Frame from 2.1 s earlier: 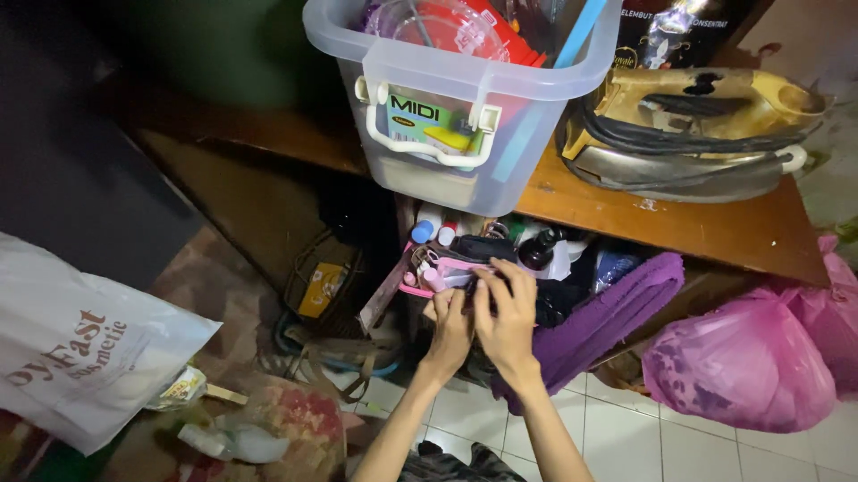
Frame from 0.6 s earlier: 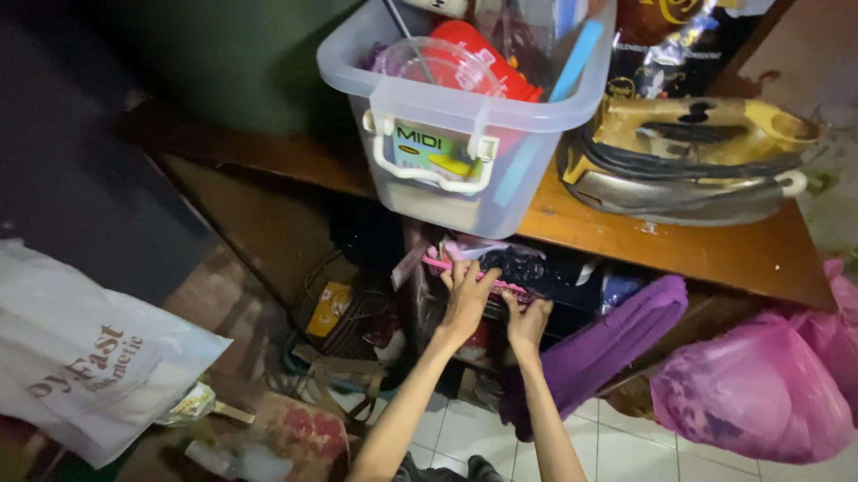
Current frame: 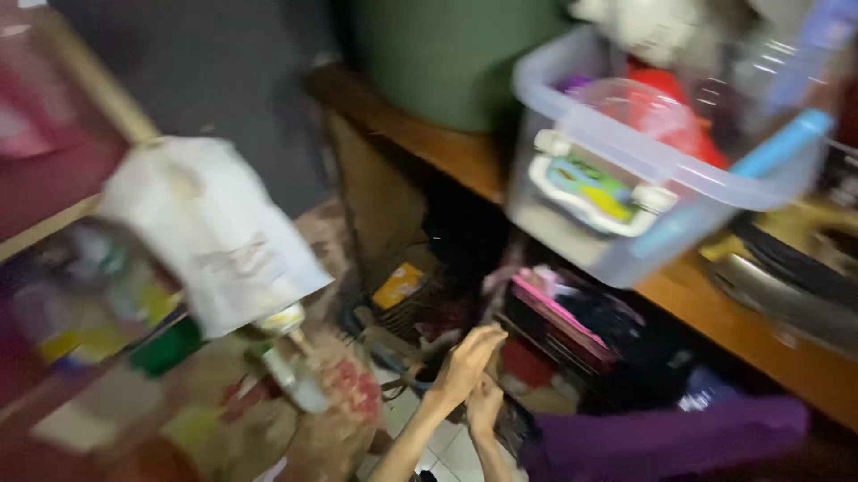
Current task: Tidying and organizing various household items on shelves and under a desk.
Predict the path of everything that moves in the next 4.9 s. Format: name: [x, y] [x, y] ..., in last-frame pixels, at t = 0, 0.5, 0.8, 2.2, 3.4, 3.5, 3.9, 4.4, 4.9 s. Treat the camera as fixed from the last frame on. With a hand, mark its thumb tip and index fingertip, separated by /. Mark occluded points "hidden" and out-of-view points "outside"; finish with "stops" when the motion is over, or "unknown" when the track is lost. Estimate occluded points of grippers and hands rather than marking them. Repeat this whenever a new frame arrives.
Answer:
orange plastic basket with flower: hidden outside outside outside outside outside outside [375, 455] [508, 423]
small round blue-rimmed mirror: hidden outside outside outside outside outside outside [432, 407] [614, 313]
left hand: [486, 351]/[500, 334] [296, 439]/[298, 454] outside outside outside outside outside outside/[312, 470] [437, 411]/[435, 391]
right hand: [479, 370]/[469, 371] [356, 407]/[357, 409] [312, 432]/[338, 395] outside outside outside outside [439, 414]/[434, 409] [633, 318]/[633, 311]

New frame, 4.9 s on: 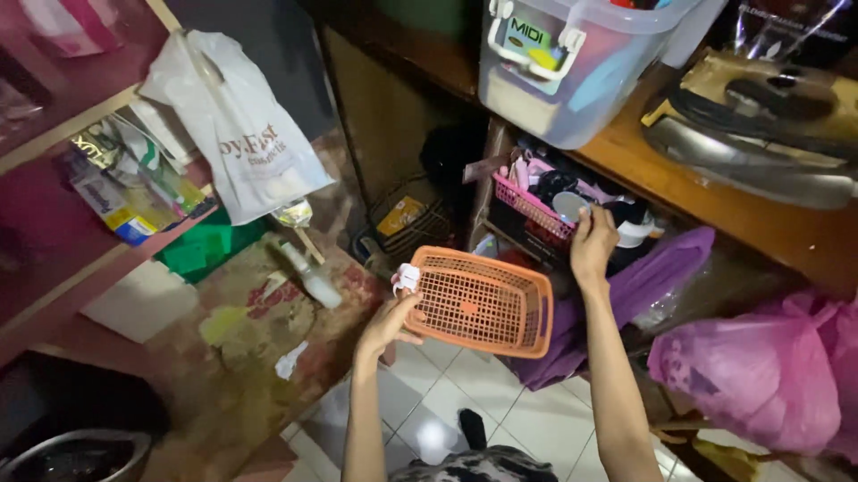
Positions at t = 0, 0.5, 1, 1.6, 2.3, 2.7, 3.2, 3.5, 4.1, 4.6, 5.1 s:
orange plastic basket with flower: [479, 303] [453, 289] [436, 279] [440, 274] [432, 299] [402, 342] [357, 281] [322, 234] outside outside outside
left hand: [418, 296]/[418, 287] [392, 295]/[399, 298] [375, 294]/[383, 295] [376, 299]/[379, 299] [332, 341]/[343, 330] [296, 352]/[310, 352] [286, 326]/[277, 306] [292, 306]/[265, 289] [290, 58]/[282, 47] outside outside
right hand: [587, 208]/[589, 203] [581, 203]/[582, 198] [577, 231]/[573, 209] [498, 268]/[501, 246] [494, 286]/[492, 274] [467, 327]/[460, 317] [427, 263]/[422, 237] [331, 268]/[343, 242] outside outside outside

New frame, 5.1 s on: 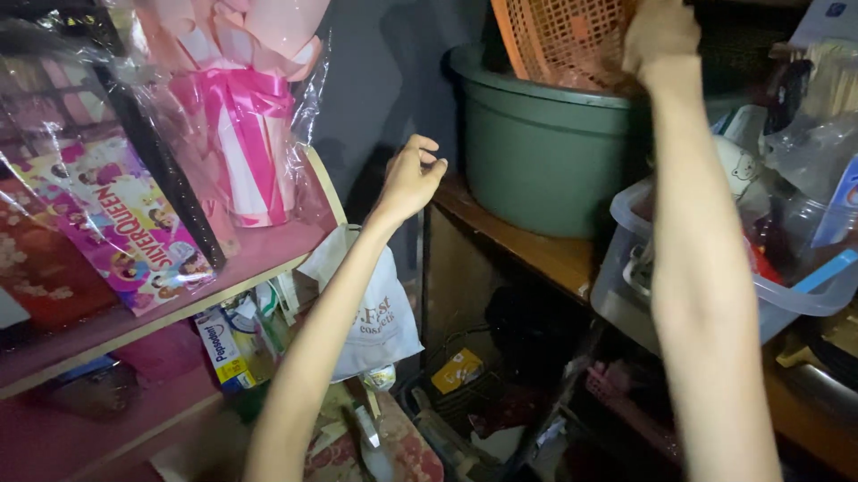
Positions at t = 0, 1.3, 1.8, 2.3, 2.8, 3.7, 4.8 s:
orange plastic basket with flower: [570, 40] [601, 90] hidden hidden hidden hidden hidden
clear cup holding blue packets: [94, 386] [94, 386] [94, 386] [94, 386] [94, 386] [121, 348] [73, 374]
small pink printed plastic bag: [161, 355] [161, 355] [161, 355] [161, 355] [161, 355] [159, 326] [157, 345]
left hand: [443, 161]/[434, 148] [431, 217]/[428, 209] [353, 256]/[341, 244] outside outside [173, 357]/[131, 338] [144, 378]/[70, 342]
right hand: [628, 67]/[632, 47] [647, 98]/[646, 87] [416, 194]/[418, 187] outside [322, 451]/[304, 435] [173, 331]/[197, 268] [208, 311]/[205, 293]

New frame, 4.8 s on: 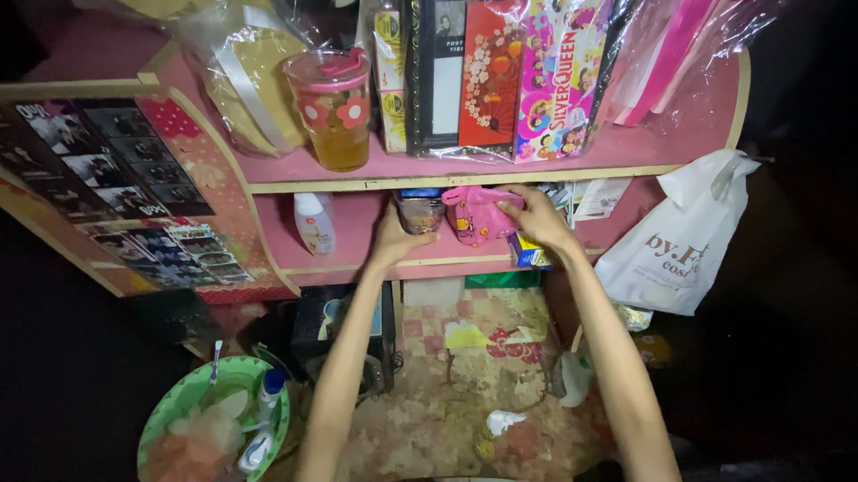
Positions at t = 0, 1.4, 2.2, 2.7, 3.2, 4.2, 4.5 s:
clear cup holding blue packets: [420, 212] [419, 213] [421, 215] [424, 234] stops
left hand: [440, 236]/[407, 190] [436, 245]/[397, 180] [433, 260]/[394, 181] [410, 290]/[395, 276] [493, 270]/[482, 236] [408, 477]/[413, 459] outside
right hand: [498, 205]/[497, 190] [490, 209]/[496, 196] [524, 217]/[536, 184] [528, 425]/[529, 415] [528, 436]/[537, 423] [517, 412]/[518, 423] [495, 264]/[497, 250]

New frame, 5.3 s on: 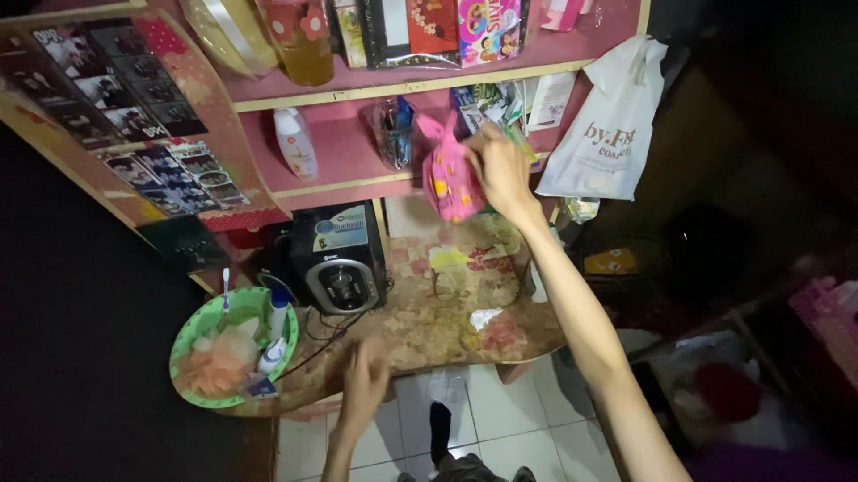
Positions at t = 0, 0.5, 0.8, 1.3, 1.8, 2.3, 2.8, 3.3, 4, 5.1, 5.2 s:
clear cup holding blue packets: [394, 133] [394, 133] [394, 133] [394, 133] [394, 133] [394, 133] [394, 133] [394, 133] [394, 133] [405, 108] [418, 102]
small pink printed plastic bag: [452, 177] [478, 265] [499, 278] [507, 292] [553, 279] [621, 222] [622, 133] [626, 138] [619, 132] stops
clear spray bottle with green nozzle: [539, 281] [539, 281] [539, 281] [539, 281] [539, 281] [539, 281] [539, 281] [539, 281] [539, 281] [559, 272] [560, 271]
left hand: [385, 356]/[375, 337] [457, 232]/[459, 221] [493, 260]/[496, 242] [520, 240]/[520, 240] [558, 222]/[560, 221] [640, 155]/[635, 165] [675, 37]/[674, 47] [663, 53]/[666, 44] [538, 240]/[551, 220] [430, 126]/[375, 93] [441, 119]/[389, 87]
right hand: [468, 150]/[467, 148] [498, 238]/[496, 231] [524, 249]/[518, 239] [533, 277]/[537, 251] [580, 214]/[583, 221] [682, 153]/[684, 163] [706, 31]/[696, 38] [694, 47]/[690, 42] [569, 219]/[582, 219] [566, 250]/[578, 245] [565, 251]/[576, 244]

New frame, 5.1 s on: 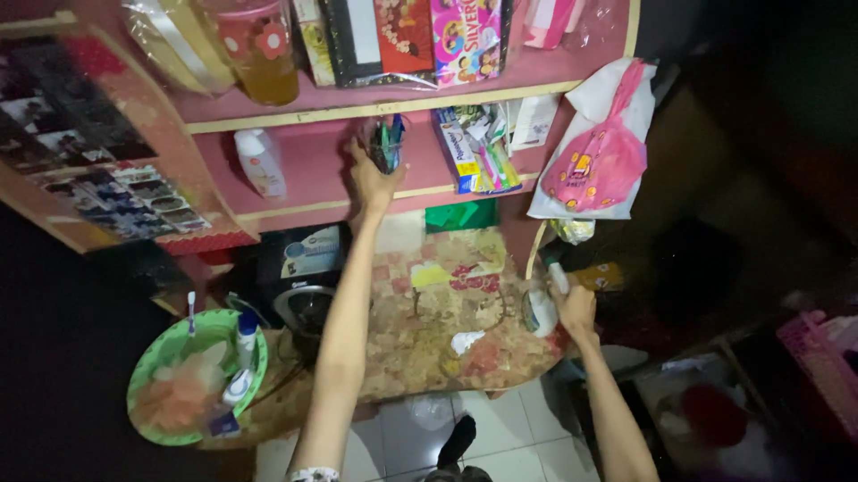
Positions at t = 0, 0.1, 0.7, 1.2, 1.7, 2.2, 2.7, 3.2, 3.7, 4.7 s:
clear cup holding blue packets: [385, 143] [398, 136] [430, 135] [432, 143] stops
clear spray bottle with green nozzle: [544, 303] [545, 301] [548, 302] [545, 301] [549, 306] [517, 308] [454, 325] [445, 303] [406, 246] [445, 302]
crumpled white tissue: [466, 341] [466, 341] [466, 341] [466, 341] [465, 344] [342, 355] [370, 374] [350, 380] [331, 361] [347, 167]
left hand: [407, 164]/[351, 134] [419, 157]/[366, 126] [448, 158]/[405, 117] [448, 186]/[420, 173] [468, 359]/[479, 350] [361, 371]/[352, 343] [364, 378]/[372, 367] [344, 381]/[348, 371] [325, 370]/[324, 354] [338, 175]/[348, 173]
right hand: [550, 281]/[562, 276] [548, 282]/[559, 275] [548, 286]/[572, 272] [539, 302]/[560, 297] [543, 311]/[563, 304] [504, 318]/[522, 302] [437, 330]/[455, 309] [421, 266]/[421, 245] [379, 198]/[383, 193] [430, 280]/[437, 265]

